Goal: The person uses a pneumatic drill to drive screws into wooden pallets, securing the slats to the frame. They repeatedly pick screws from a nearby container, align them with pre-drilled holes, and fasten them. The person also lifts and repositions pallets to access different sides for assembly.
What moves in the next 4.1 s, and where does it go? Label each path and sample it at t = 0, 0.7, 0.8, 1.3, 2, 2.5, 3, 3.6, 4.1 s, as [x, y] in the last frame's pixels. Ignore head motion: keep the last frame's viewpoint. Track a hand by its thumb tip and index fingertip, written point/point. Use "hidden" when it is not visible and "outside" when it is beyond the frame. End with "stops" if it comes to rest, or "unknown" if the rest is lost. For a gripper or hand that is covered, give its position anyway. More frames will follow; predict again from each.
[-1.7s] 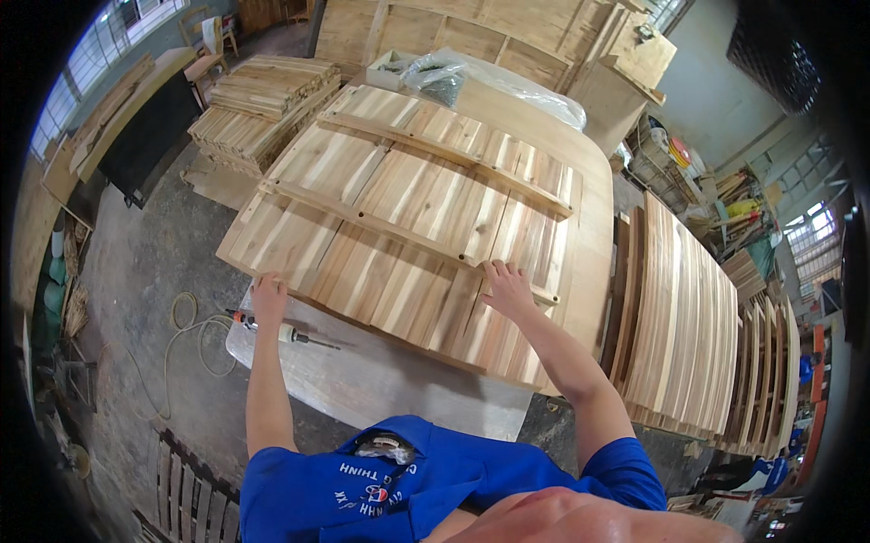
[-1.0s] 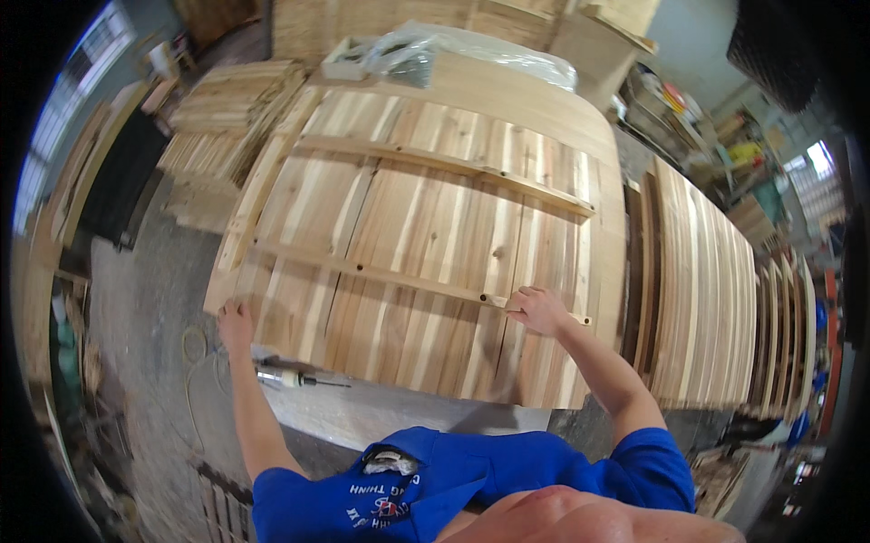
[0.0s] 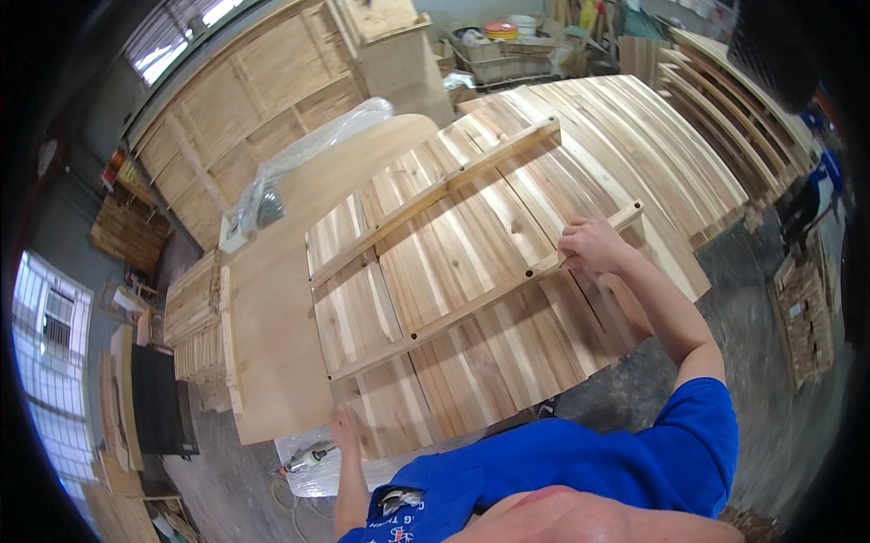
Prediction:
wooden panel with two attached battens: [469, 262] [595, 216] [599, 209] [629, 167] [643, 157] [647, 195] stops
left hand: [342, 405]/[348, 413] [464, 340]/[464, 362] [485, 327]/[483, 347] [579, 252]/[567, 252] [620, 237]/[605, 227] [512, 366]/[503, 362] outside unknown
right hand: [569, 265]/[572, 251] [680, 207]/[682, 198] [685, 201]/[685, 191] [711, 164]/[711, 152] [716, 175]/[721, 168] [696, 249]/[692, 243] [545, 520]/[531, 518] outside unknown

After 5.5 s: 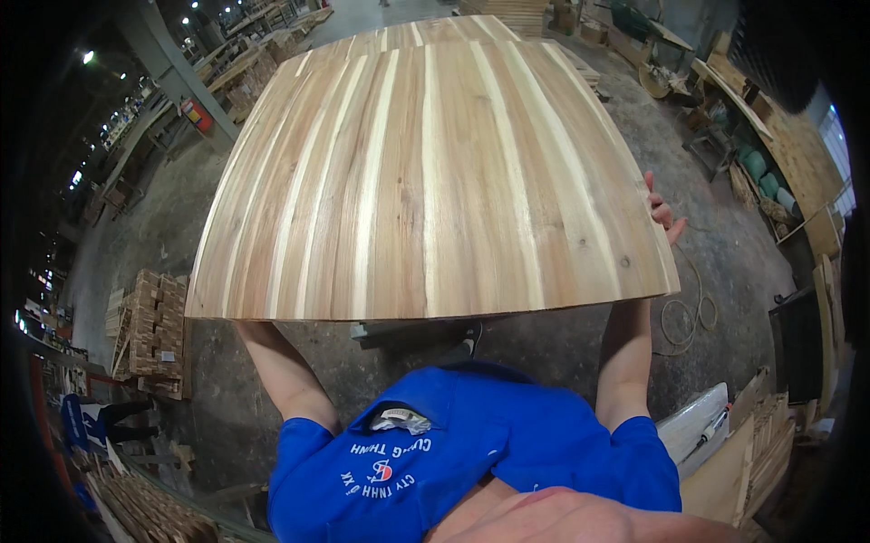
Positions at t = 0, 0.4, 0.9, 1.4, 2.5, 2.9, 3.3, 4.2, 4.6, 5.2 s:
plain striped wooden panel: [428, 170] [444, 77] outside outside [630, 47] [676, 324] [619, 482] [614, 522] [628, 538] [644, 525]
left hand: [192, 299]/[195, 270] [77, 246]/[78, 203] [129, 97]/[112, 124] [224, 39]/[211, 48] outside [535, 43]/[551, 56] [692, 261]/[682, 270] [725, 413]/[733, 406] [700, 438]/[713, 424] [707, 444]/[722, 431]
right hand: [686, 221]/[661, 205] [778, 164]/[753, 137] unknown

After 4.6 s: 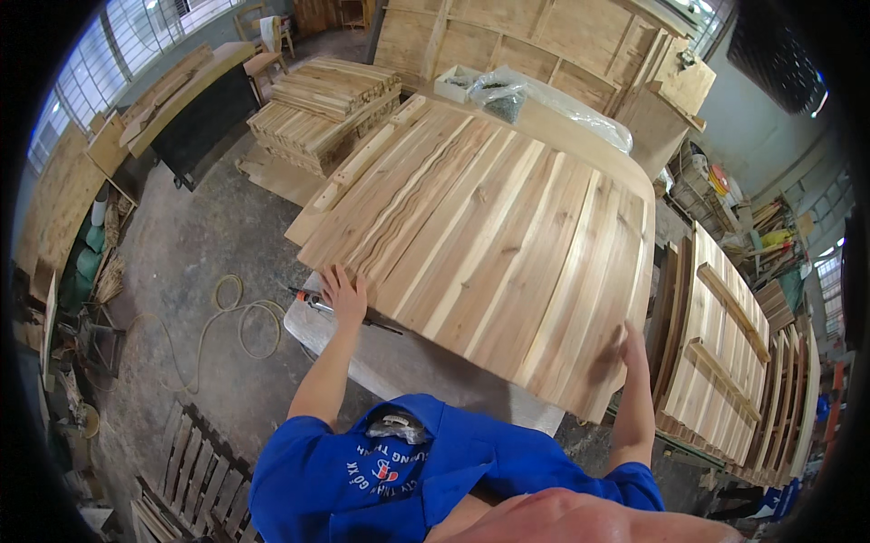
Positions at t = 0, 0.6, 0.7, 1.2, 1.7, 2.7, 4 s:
plain striped wooden panel: [489, 235] [463, 218] [469, 219] [463, 216] [476, 212] [480, 195] [480, 195]
left hand: [362, 275]/[337, 262] [361, 248]/[336, 234] [337, 241]/[311, 234] [323, 183]/[309, 184] [336, 182]/[320, 179] [328, 504]/[330, 507] [155, 310]/[158, 313]
right hand: [628, 314]/[623, 321] [583, 330]/[593, 328] [590, 319]/[598, 318] [593, 256]/[590, 264] [602, 254]/[597, 254] [554, 346]/[570, 332] [323, 221]/[336, 207]

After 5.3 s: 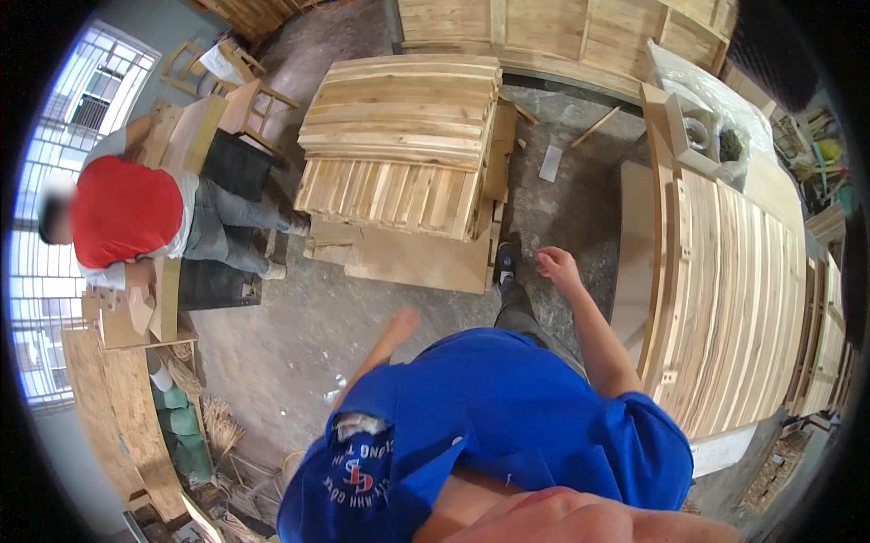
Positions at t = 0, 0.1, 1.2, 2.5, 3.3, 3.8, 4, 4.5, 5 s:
wooden batten with drilled holes: hidden hidden [381, 135] [629, 115] [737, 323] [739, 245] [739, 242] [739, 255] [738, 255]
wooden batten with drilled holes: hidden hidden [386, 122] [654, 136] [740, 337] [737, 354] stops
left hand: [422, 314]/[420, 304] [419, 305]/[418, 299] [418, 214]/[416, 220] [687, 224]/[676, 229] [745, 356]/[740, 351] [751, 258]/[759, 254] [749, 244]/[760, 239] stops
right hand: [546, 257]/[544, 255] [535, 233]/[531, 233] [447, 98]/[447, 105] [691, 287]/[667, 270] [732, 355]/[729, 363] [735, 357]/[739, 365] [730, 351]/[735, 360] [728, 345]/[733, 355] [729, 342]/[735, 352]

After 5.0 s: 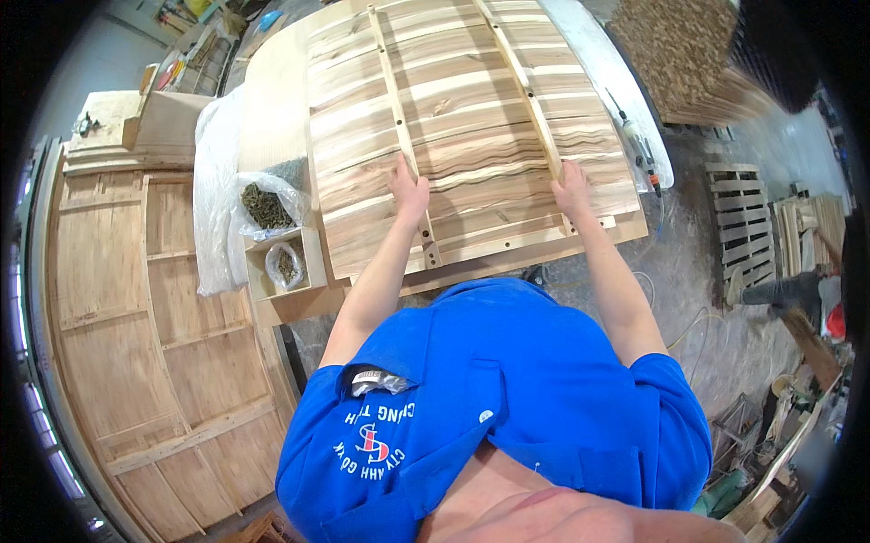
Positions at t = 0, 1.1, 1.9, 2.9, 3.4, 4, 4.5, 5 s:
silver and orange pneumatic drill: [640, 152] [640, 152] [640, 152] [648, 147] [678, 153] [679, 136] [673, 122] [675, 114]
left hand: [421, 178]/[397, 151] [290, 248]/[281, 241] [255, 203]/[253, 201] [317, 171]/[304, 163] [292, 186]/[284, 179] [249, 183]/[247, 181] [244, 199]/[243, 190] [257, 179]/[262, 178]
right hand: [554, 180]/[562, 161] [558, 170]/[566, 152] [631, 154]/[628, 152] [697, 180]/[686, 176] [738, 161]/[731, 164] [697, 104]/[704, 106] [672, 103]/[693, 98] [671, 104]/[691, 102]

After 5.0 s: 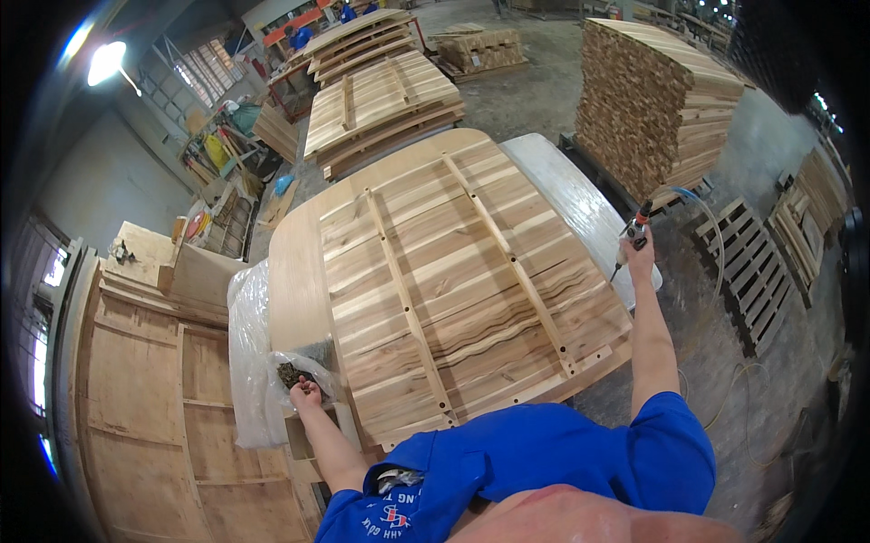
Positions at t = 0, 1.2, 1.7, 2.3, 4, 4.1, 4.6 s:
silver and orange pneumatic drill: [635, 233] [631, 238] [618, 238] [695, 257] [436, 392] [424, 388] [419, 385]
handful of screws: [306, 388] [483, 339] [531, 331] [544, 340] [323, 462] [316, 456] hidden
left hand: [292, 377]/[297, 378] [467, 320]/[470, 308] [519, 317]/[526, 306] [527, 322]/[535, 314] [307, 447]/[313, 456] [299, 446]/[305, 452] [302, 440]/[305, 441]
right hand: [621, 241]/[638, 226] [621, 249]/[621, 237] [617, 249]/[618, 239] [724, 276]/[675, 240] [495, 416]/[395, 370] [487, 414]/[389, 365] [476, 413]/[396, 355]

